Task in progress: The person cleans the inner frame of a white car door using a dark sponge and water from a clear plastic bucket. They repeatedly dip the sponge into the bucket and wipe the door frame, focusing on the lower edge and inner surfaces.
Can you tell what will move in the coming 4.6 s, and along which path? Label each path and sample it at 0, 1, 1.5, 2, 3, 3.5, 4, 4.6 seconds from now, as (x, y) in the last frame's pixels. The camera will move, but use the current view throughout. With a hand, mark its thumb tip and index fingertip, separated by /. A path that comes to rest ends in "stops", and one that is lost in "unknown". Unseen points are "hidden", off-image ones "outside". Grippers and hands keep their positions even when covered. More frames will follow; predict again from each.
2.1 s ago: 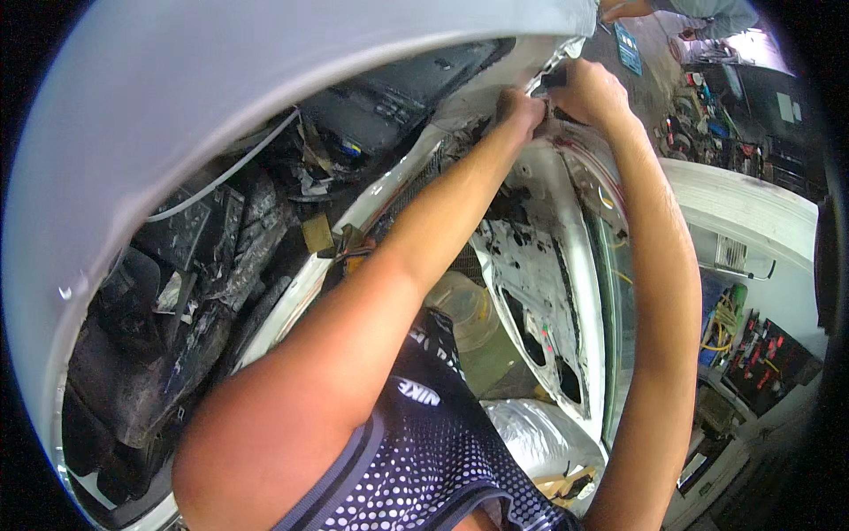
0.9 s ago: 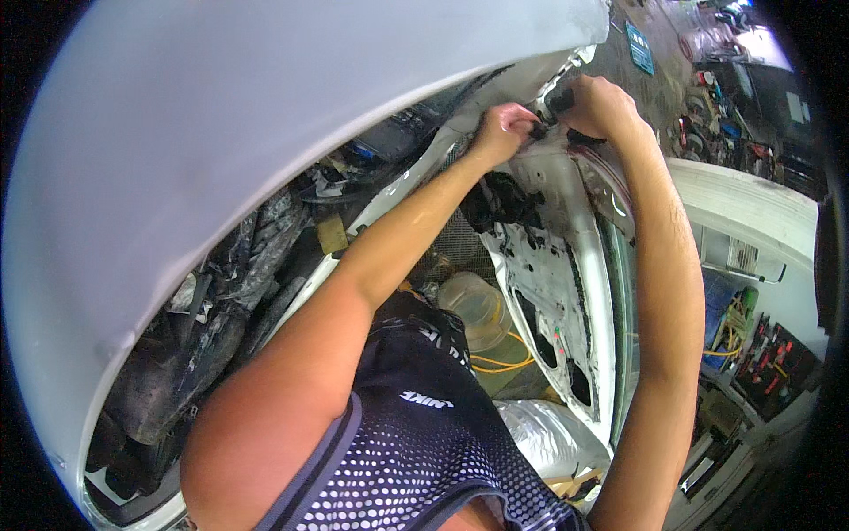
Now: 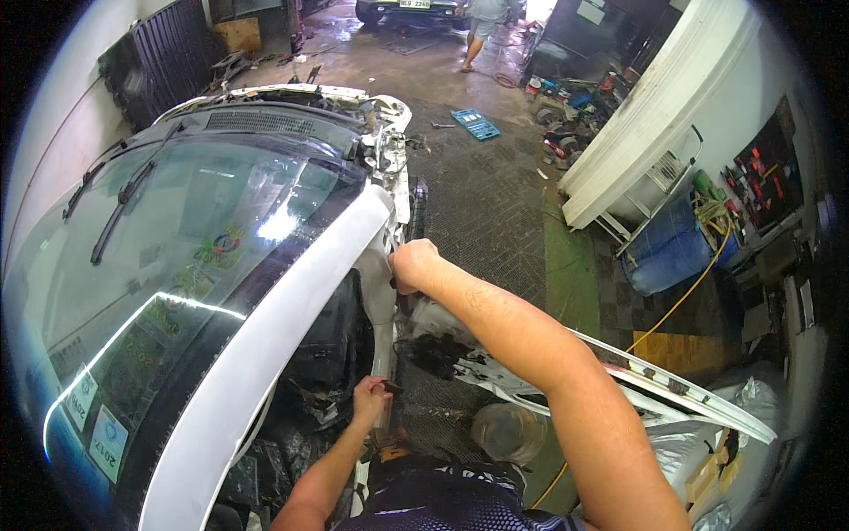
dark navy sponge cloth: hidden (441, 395) (525, 466) (520, 484) (495, 430) (496, 438) (503, 445) (465, 408)
small folded black sandpaper: (391, 386) (393, 408) (522, 444) (521, 453) (497, 417) hidden hidden (493, 389)
left hand: (380, 384)/(384, 378) (386, 399)/(384, 391) (524, 449)/(520, 434) (518, 472)/(514, 455) (418, 502)/(417, 500) (454, 496)/(453, 493) (489, 434)/(492, 425) (479, 400)/(466, 393)
right hand: (407, 289)/(405, 271) (426, 403)/(430, 385) (523, 456)/(514, 452) (535, 458)/(524, 454) (494, 419)/(497, 419) (496, 429)/(493, 431) (511, 431)/(498, 427) (491, 390)/(499, 382)

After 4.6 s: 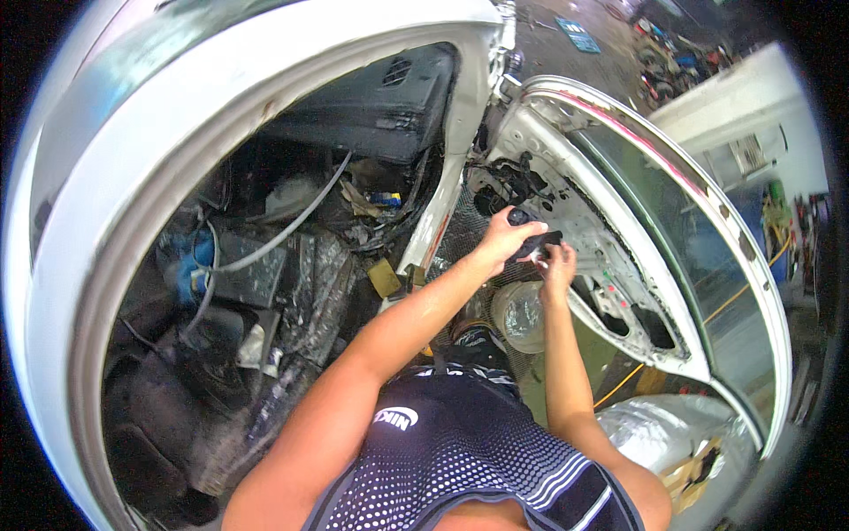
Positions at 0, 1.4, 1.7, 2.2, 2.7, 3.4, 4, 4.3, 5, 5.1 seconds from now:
dark navy sponge cloth: (527, 234) (488, 138) (465, 136) (479, 137) hidden hidden hidden hidden hidden hidden
small folded black sandpaper: (549, 244) hidden hidden hidden (477, 112) (476, 106) (481, 109) (482, 110) (473, 121) (484, 124)
left hand: (543, 226)/(531, 221) (484, 134)/(489, 135) (474, 127)/(472, 135) (496, 121)/(490, 130) (530, 53)/(511, 44) (534, 48)/(524, 40) (537, 43)/(525, 32) (537, 43)/(522, 30) (535, 46)/(525, 34) (539, 48)/(529, 36)
right hand: (548, 243)/(556, 241) (452, 158)/(456, 156) (449, 155)/(454, 153) (459, 144)/(464, 139) (471, 110)/(480, 108) (474, 101)/(485, 100) (478, 106)/(483, 114) (480, 103)/(488, 115) (472, 120)/(468, 124) (478, 121)/(474, 126)

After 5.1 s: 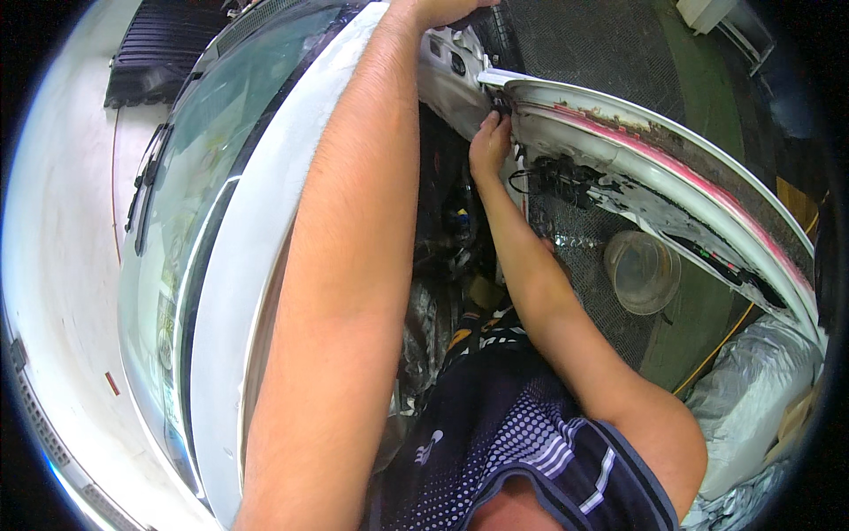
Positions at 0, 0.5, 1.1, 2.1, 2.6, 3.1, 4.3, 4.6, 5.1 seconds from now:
dark navy sponge cloth: hidden outside (478, 13) (484, 39) (487, 9) outside (445, 351) (458, 336) hidden
small folded black sandpaper: (499, 109) (487, 110) hidden hidden (491, 97) hidden (593, 194) (584, 214) (578, 206)
left hand: outside (489, 1)/outside (482, 19)/(454, 12) (481, 16)/(457, 14) (498, 19)/(478, 8) outside (435, 346)/(438, 335) (435, 322)/(459, 321) (467, 294)/(478, 298)
right hand: (489, 112)/(490, 115) (483, 106)/(488, 105) (475, 104)/(479, 92) (480, 124)/(481, 111) (486, 105)/(496, 91) (482, 101)/(488, 83) (598, 199)/(595, 187) (587, 219)/(585, 207) (578, 217)/(574, 199)

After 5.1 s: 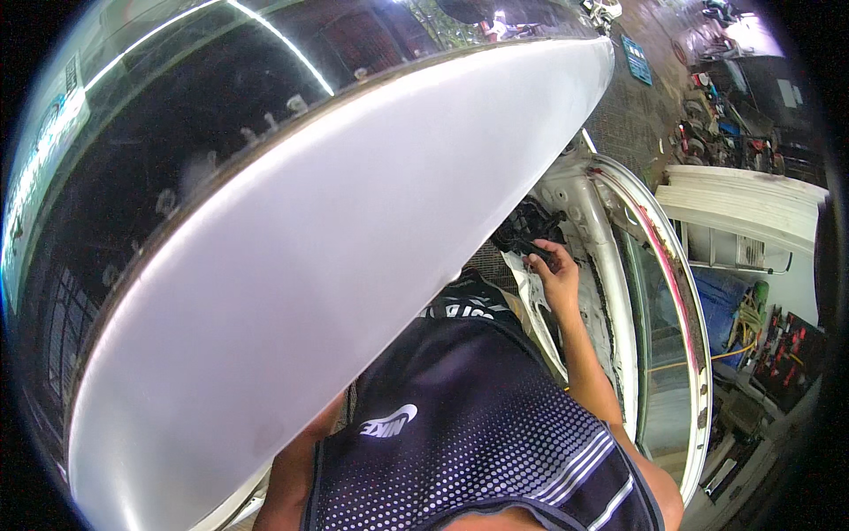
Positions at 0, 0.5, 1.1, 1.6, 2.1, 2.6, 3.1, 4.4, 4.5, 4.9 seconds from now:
dark navy sponge cloth: hidden hidden hidden hidden hidden (484, 242) (490, 293) (556, 345) (554, 345) (526, 373)
small folded black sandpaper: (535, 250) (522, 252) (530, 260) hidden hidden hidden (370, 255) (312, 316) (316, 314) (316, 335)
left hand: (404, 254)/(404, 263) (346, 270)/(350, 282) (329, 304)/(320, 308) (334, 296)/(326, 299) (379, 259)/(375, 260) (476, 217)/(480, 213) (376, 257)/(382, 245) (316, 309)/(318, 308) (319, 309)/(320, 307) (320, 337)/(315, 332)
right hand: (530, 257)/(534, 243) (518, 259)/(520, 247) (529, 264)/(529, 253) (536, 261)/(537, 252) (531, 249)/(530, 238) (484, 224)/(478, 215) (529, 279)/(478, 257) (588, 341)/(568, 324) (584, 341)/(565, 327) (536, 361)/(530, 361)

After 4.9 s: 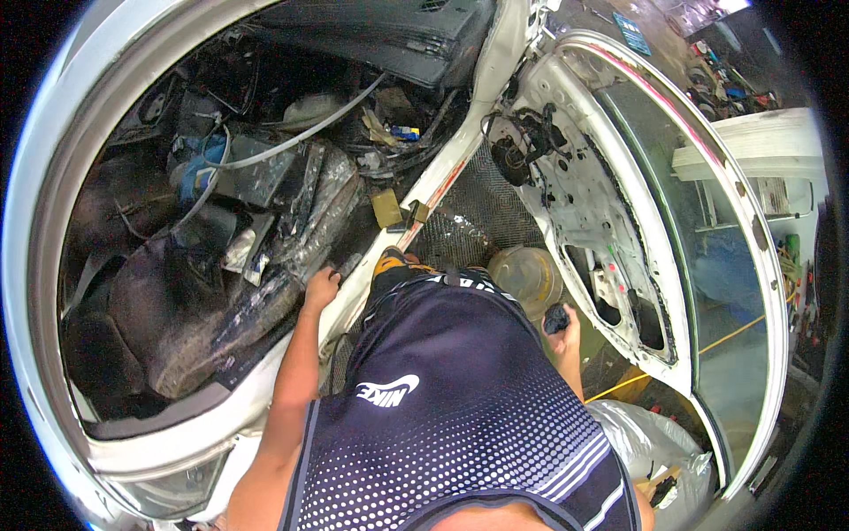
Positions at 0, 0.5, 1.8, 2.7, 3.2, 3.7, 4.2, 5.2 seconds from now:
dark navy sponge cloth: (556, 319) (560, 336) (525, 327) (526, 312) (447, 240) (399, 229) (409, 231) (507, 299)
small folded black sandpaper: (333, 275) (359, 359) (362, 418) (390, 433) (415, 381) (373, 213) (394, 224) (443, 249)
large yellow sponge: (386, 208) (386, 208) (386, 208) (386, 208) (386, 208) (388, 211) (398, 200) (461, 231)
small olive sanding sponge: (419, 211) (419, 211) (419, 211) (419, 211) (419, 211) (406, 212) (447, 234) (520, 273)
left hand: (337, 275)/(333, 274) (361, 356)/(356, 355) (364, 415)/(358, 413) (394, 430)/(388, 430) (423, 368)/(416, 369) (385, 214)/(371, 210) (385, 198)/(382, 206) (454, 242)/(449, 242)
right hand: (566, 304)/(560, 305) (553, 338)/(556, 329) (526, 321)/(527, 316) (520, 303)/(523, 301) (435, 235)/(456, 203) (395, 218)/(407, 204) (406, 219)/(413, 209) (502, 283)/(510, 285)

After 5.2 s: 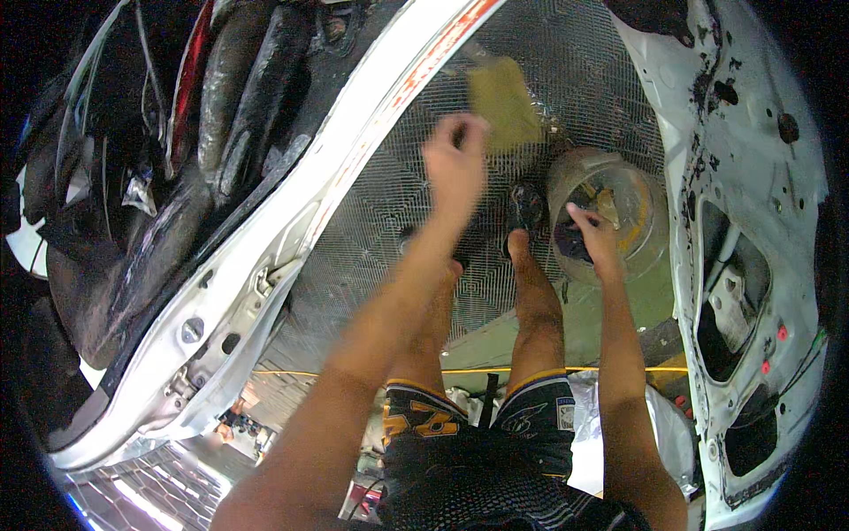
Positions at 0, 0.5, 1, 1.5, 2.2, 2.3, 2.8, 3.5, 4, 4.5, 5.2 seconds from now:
dark navy sponge cloth: (572, 239) (581, 215) (510, 228) (407, 271) (419, 193) (416, 188) (425, 183) (264, 298) (305, 280) (401, 204) (402, 190)
small folded black sandpaper: (459, 134) (413, 231) (376, 288) (377, 294) (410, 197) hidden hidden hidden hidden (260, 304) (168, 334)
clear plastic bucket: (605, 215) (605, 215) (532, 191) (405, 223) stops
large yellow sponge: (503, 102) (533, 138) (549, 160) (413, 199) (444, 193) hidden hidden hidden hidden hidden hidden
left hand: (484, 122)/(476, 122) (423, 222)/(421, 217) (384, 285)/(377, 278) (376, 290)/(374, 286) (407, 199)/(407, 202) (415, 187)/(414, 189) (414, 196)/(408, 193) (426, 192)/(426, 185) (414, 181)/(415, 181) (270, 307)/(258, 303) (168, 341)/(156, 343)
right hand: (571, 211)/(582, 214) (576, 189)/(588, 193) (500, 221)/(514, 215) (390, 273)/(402, 257) (416, 191)/(402, 182) (415, 180)/(407, 173) (440, 191)/(421, 174) (265, 320)/(254, 294) (310, 282)/(295, 277) (407, 197)/(399, 196) (408, 186)/(402, 182)

